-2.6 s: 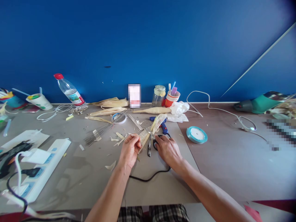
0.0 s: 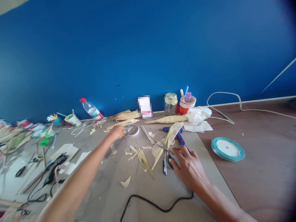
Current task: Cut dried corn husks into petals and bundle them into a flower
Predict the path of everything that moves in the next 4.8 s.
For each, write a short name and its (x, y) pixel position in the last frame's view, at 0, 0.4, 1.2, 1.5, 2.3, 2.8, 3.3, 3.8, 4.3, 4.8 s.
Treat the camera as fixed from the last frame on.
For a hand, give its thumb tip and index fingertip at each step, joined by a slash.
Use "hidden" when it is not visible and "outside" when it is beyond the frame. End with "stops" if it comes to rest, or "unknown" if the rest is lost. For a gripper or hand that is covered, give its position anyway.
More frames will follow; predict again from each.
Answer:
tapered yellowish husk piece: (143, 160) (143, 160) (143, 160) (143, 160) (143, 160) (147, 165) (141, 154) (137, 145) stops
curled tan husk strip: hidden hidden (109, 149) (105, 142) stops
thin metal wire: hidden hidden hidden hidden hidden hidden hidden (144, 195) (143, 187) hidden
left hand: (124, 132)/(123, 135) (122, 135)/(123, 136) (113, 139)/(115, 139) (121, 140)/(119, 142) (121, 138)/(121, 140) (143, 157)/(145, 159) unknown

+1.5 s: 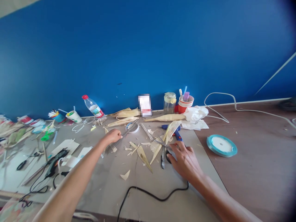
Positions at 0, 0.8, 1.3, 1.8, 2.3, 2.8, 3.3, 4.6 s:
tapered yellowish husk piece: (142, 155) (142, 155) (146, 159) (141, 150) (136, 142) stops
thin metal wire: hidden hidden hidden hidden (142, 185) (141, 179) hidden (136, 164)
left hand: (121, 137)/(119, 138) (121, 135)/(121, 136) (142, 152)/(144, 154) unknown
right hand: (172, 153)/(170, 147) (171, 153)/(170, 146) (171, 153)/(170, 146) (172, 152)/(170, 145) (171, 153)/(170, 147) (171, 153)/(170, 147) (173, 154)/(172, 149) (168, 157)/(164, 151)

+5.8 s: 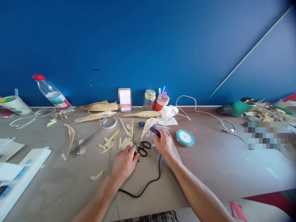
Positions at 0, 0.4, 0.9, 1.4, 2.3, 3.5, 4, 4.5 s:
blue hot glue gun: (153, 128) (158, 122) (152, 127) (151, 126) stops
broad pale corn husk: (148, 125) (148, 125) (148, 125) (148, 125) (122, 106) (124, 132) (122, 130) (122, 128)
left hand: (137, 153)/(135, 154) (136, 153)/(134, 155) (137, 153)/(134, 154) (136, 152)/(135, 154) (123, 122)/(122, 122) (133, 144)/(134, 147) (119, 139)/(120, 142) unknown
right hand: (155, 134)/(156, 130) (162, 131)/(163, 126) (154, 135)/(156, 131) (154, 134)/(156, 129) (157, 133)/(157, 128) (156, 135)/(155, 131) (153, 137)/(153, 132) (124, 151)/(119, 150)

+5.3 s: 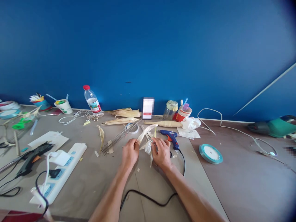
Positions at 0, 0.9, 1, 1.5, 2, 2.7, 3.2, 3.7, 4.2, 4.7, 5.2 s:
broad pale corn husk: (146, 131) (156, 137) (156, 136) (148, 138) (146, 134) (141, 133) (143, 133) (148, 133) stops
long pointed corn husk: (148, 148) (148, 148) (148, 148) (148, 148) (148, 148) (148, 148) (148, 148) (136, 129) (160, 143) (157, 140) (157, 140)
thin metal wire: (137, 181) (137, 181) (137, 181) (137, 181) (137, 181) hidden hidden (140, 163) hidden hidden hidden
left hand: (138, 142)/(139, 145) (148, 148)/(148, 152) (147, 146)/(147, 150) (138, 142)/(139, 145) (133, 139)/(134, 138) (137, 147)/(140, 143) (146, 148)/(145, 148) (141, 140)/(141, 139) (155, 150)/(152, 152) (154, 150)/(150, 152) (153, 151)/(149, 152)
right hand: (154, 144)/(151, 139) (160, 139)/(160, 134) (161, 139)/(160, 135) (167, 137)/(167, 132) (141, 158)/(140, 152) (158, 143)/(156, 139) (155, 148)/(154, 139) (154, 142)/(151, 140) (155, 142)/(154, 144) (153, 145)/(152, 147) (152, 146)/(152, 147)

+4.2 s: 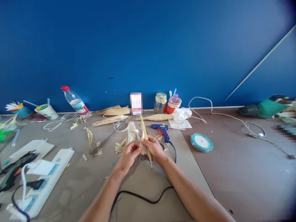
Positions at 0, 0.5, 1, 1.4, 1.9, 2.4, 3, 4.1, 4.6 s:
long pointed corn husk: (145, 140) (142, 138) (141, 138) (140, 136) (149, 137) (145, 152) stops
thin metal wire: hidden hidden hidden hidden (128, 150) (132, 148) (137, 147) stops
narrow corn husk sliver: hidden hidden hidden hidden (123, 135) (132, 145) (141, 143) (141, 144) (139, 146)
left hand: (142, 147)/(140, 150) (141, 148)/(138, 150) (140, 149)/(138, 150) (139, 150)/(138, 150) (127, 143)/(125, 147) (135, 147)/(133, 148) (139, 150)/(140, 151) (142, 149)/(142, 151) (140, 149)/(138, 152)
right hand: (141, 139)/(142, 141) (139, 142)/(140, 144) (138, 144)/(140, 145) (139, 143)/(140, 146) (145, 136)/(147, 140) (143, 139)/(140, 134) (141, 140)/(142, 143) (142, 139)/(144, 144) (139, 145)/(138, 147)

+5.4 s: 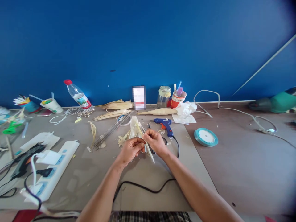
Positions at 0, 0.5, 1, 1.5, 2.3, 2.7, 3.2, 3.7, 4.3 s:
thin metal wire: (142, 141) (143, 140) (143, 139) (142, 139) (142, 142) (144, 135) (140, 138) (142, 137) (143, 133)
left hand: (146, 143)/(146, 144) (144, 141)/(144, 146) (145, 143)/(146, 146) (145, 143)/(146, 145) (139, 143)/(145, 135) (140, 141)/(143, 141) (142, 139)/(141, 142) (142, 141)/(143, 143) (140, 141)/(142, 142)
right hand: (143, 135)/(147, 139) (143, 136)/(141, 137) (144, 134)/(148, 137) (142, 135)/(148, 139) (142, 147)/(150, 147) (147, 134)/(149, 142) (143, 138)/(141, 136) (145, 134)/(145, 138) (146, 131)/(152, 141)

